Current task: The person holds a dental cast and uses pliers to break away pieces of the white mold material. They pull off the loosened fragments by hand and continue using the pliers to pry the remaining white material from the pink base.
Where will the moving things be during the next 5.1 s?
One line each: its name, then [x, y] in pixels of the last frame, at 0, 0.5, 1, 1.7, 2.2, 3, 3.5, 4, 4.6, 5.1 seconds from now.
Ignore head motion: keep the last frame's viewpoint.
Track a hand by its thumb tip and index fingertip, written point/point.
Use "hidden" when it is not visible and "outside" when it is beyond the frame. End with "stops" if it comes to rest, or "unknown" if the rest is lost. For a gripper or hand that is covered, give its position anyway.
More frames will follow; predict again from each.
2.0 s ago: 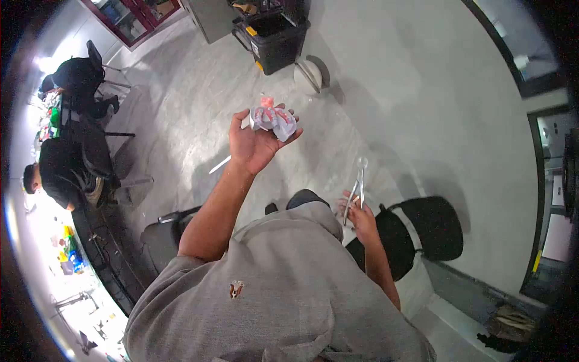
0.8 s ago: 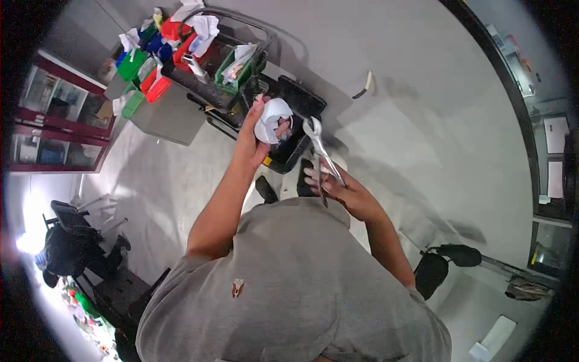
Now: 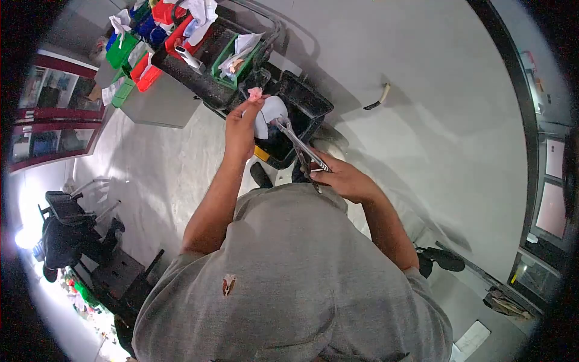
white and pink dental cast: [269, 115] [275, 120] [270, 119] [263, 112] [254, 115] [249, 118] [252, 117] [258, 115] [260, 114] [243, 112]
long metal pliers: [299, 148] [300, 149] [292, 142] [290, 140] [291, 138] [286, 145] [289, 142] [292, 140] [295, 140] [301, 121]
left hand: [260, 99]/[268, 96] [267, 105]/[274, 106] [259, 105]/[265, 103] [253, 96]/[262, 93] [244, 98]/[253, 96] [242, 96]/[250, 95] [245, 96]/[253, 94] [251, 97]/[256, 96] [250, 96]/[254, 92] [218, 88]/[242, 91]
right hand: [311, 174]/[306, 146] [306, 169]/[303, 163] [294, 159]/[298, 159] [295, 154]/[287, 146] [300, 155]/[286, 144] [297, 159]/[283, 155] [293, 151]/[286, 160] [294, 154]/[290, 163] [301, 163]/[291, 154] [294, 143]/[287, 136]

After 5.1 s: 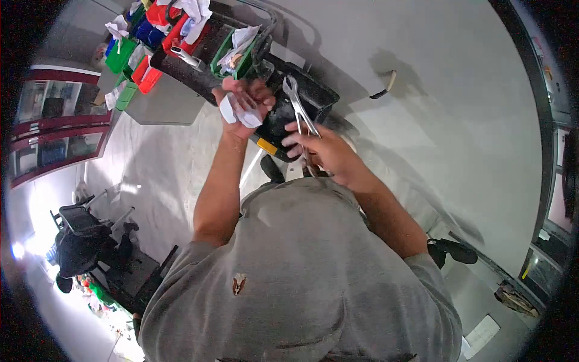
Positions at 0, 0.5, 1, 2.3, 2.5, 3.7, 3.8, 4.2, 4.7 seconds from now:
white and pink dental cast: [241, 109] [283, 96] [278, 95] [282, 98] [282, 99] [277, 97] [277, 96] [276, 93] [266, 90]
long metal pliers: [300, 116] [313, 91] [301, 150] [294, 143] [294, 143] [290, 134] [290, 133] [287, 129] [292, 134]
left hand: [213, 86]/[237, 88] [256, 75]/[285, 69] [256, 75]/[272, 68] [269, 82]/[283, 77] [263, 82]/[279, 77] [262, 87]/[272, 75] [262, 86]/[272, 75] [258, 82]/[264, 72] [256, 89]/[257, 73]
right hand: [294, 140]/[287, 132] [294, 117]/[299, 102] [316, 175]/[304, 152] [296, 161]/[298, 163] [300, 162]/[300, 162] [291, 148]/[295, 147] [291, 147]/[295, 145] [293, 144]/[298, 142] [297, 153]/[293, 148]

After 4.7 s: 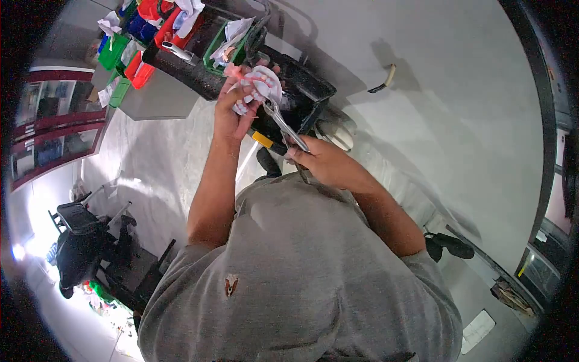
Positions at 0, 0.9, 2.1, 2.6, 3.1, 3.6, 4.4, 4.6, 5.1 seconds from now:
white and pink dental cast: [259, 86] [256, 85] [254, 89] [254, 89] [255, 90] [273, 102] [271, 94] [257, 93] [257, 103]
long metal pliers: [286, 131] [289, 128] [286, 134] [285, 134] [286, 129] [317, 89] [322, 103] [324, 115] [333, 120]
left hand: [248, 85]/[249, 68] [256, 88]/[247, 65] [245, 91]/[252, 69] [247, 95]/[255, 70] [243, 89]/[247, 66] [252, 100]/[266, 72] [261, 82]/[277, 75] [239, 78]/[255, 72] [240, 94]/[258, 76]
right hand: [291, 151]/[288, 144] [285, 140]/[283, 149] [290, 153]/[284, 144] [281, 150]/[283, 158] [285, 148]/[291, 154] [293, 116]/[297, 107] [300, 106]/[298, 101] [315, 125]/[309, 110] [342, 152]/[333, 121]

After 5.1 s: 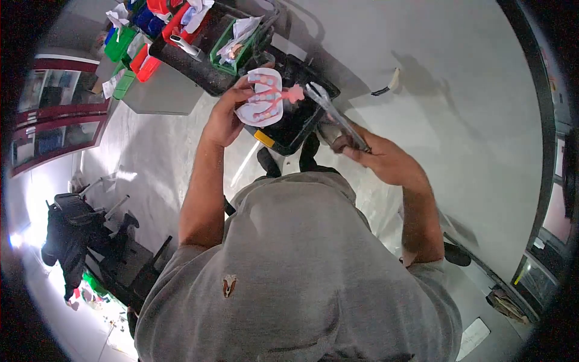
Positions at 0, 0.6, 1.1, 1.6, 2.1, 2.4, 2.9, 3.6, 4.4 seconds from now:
white and pink dental cast: [262, 98] [273, 108] [272, 107] [272, 122] [270, 126] [267, 126] [265, 131] [268, 129] [265, 118]
long metal pliers: [337, 118] [323, 115] [315, 118] [305, 133] [305, 131] [303, 132] [301, 142] [305, 153] [300, 138]
left hand: [247, 88]/[265, 72] [276, 100]/[275, 93] [276, 98]/[275, 94] [278, 116]/[279, 115] [271, 116]/[273, 118] [269, 116]/[272, 118] [271, 122]/[272, 126] [274, 117]/[275, 123] [271, 102]/[274, 107]
right hand: [344, 149]/[337, 119] [348, 134]/[327, 97] [333, 136]/[317, 108] [316, 145]/[312, 129] [317, 144]/[310, 125] [320, 148]/[307, 124] [311, 159]/[300, 137] [320, 183]/[304, 161] [307, 161]/[308, 159]

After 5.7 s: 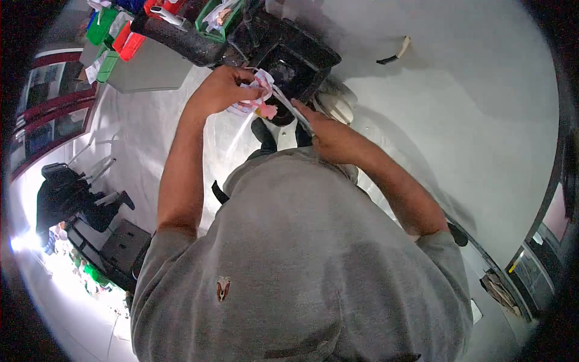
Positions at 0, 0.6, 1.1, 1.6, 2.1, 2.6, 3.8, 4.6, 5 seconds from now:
white and pink dental cast: [256, 93] [259, 99] [252, 96] [254, 94] [248, 91] [248, 94] [256, 92] [255, 89] [263, 79]
long metal pliers: [293, 109] [291, 118] [287, 117] [288, 114] [288, 108] [294, 107] [291, 114] [312, 90] [292, 69]
left hand: [261, 91]/[259, 87] [263, 93]/[259, 91] [258, 92]/[256, 91] [259, 90]/[259, 87] [250, 84]/[256, 83] [250, 80]/[255, 85] [263, 77]/[264, 83] [253, 94]/[263, 72] [261, 72]/[261, 53]
right hand: [317, 136]/[299, 100] [298, 155]/[292, 124] [301, 148]/[294, 118] [294, 143]/[295, 130] [296, 134]/[293, 114] [310, 136]/[295, 98] [290, 138]/[293, 134] [302, 121]/[295, 110] [274, 98]/[277, 89]

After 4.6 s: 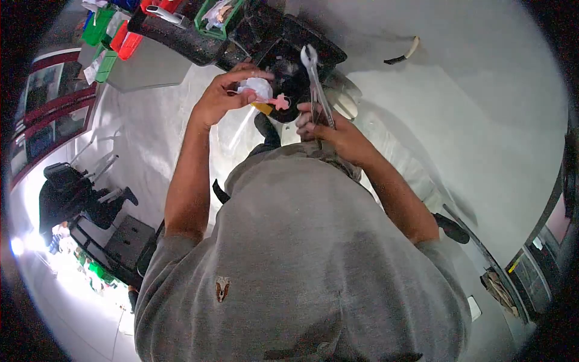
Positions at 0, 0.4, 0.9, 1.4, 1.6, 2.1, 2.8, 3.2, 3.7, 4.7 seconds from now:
white and pink dental cast: [258, 91] [265, 81] [239, 73] [258, 69] [258, 71] [254, 71] [261, 68] [262, 67] [259, 66] [267, 63]
long metal pliers: [317, 91] [296, 70] [301, 112] [293, 120] [292, 118] [290, 116] [289, 114] [292, 122] [289, 112] [309, 103]
left hand: [255, 95]/[265, 73] [263, 75]/[263, 53] [228, 60]/[206, 44] [258, 54]/[229, 36] [257, 59]/[223, 42] [243, 55]/[219, 46] [252, 51]/[226, 39] [256, 50]/[234, 39] [253, 49]/[233, 36] [247, 44]/[260, 38]
right hand: [306, 124]/[299, 110] [277, 101]/[280, 90] [312, 146]/[304, 116] [314, 156]/[293, 107] [313, 158]/[294, 107] [314, 156]/[293, 112] [310, 153]/[291, 110] [297, 163]/[284, 130] [305, 151]/[289, 118] [318, 158]/[299, 110]

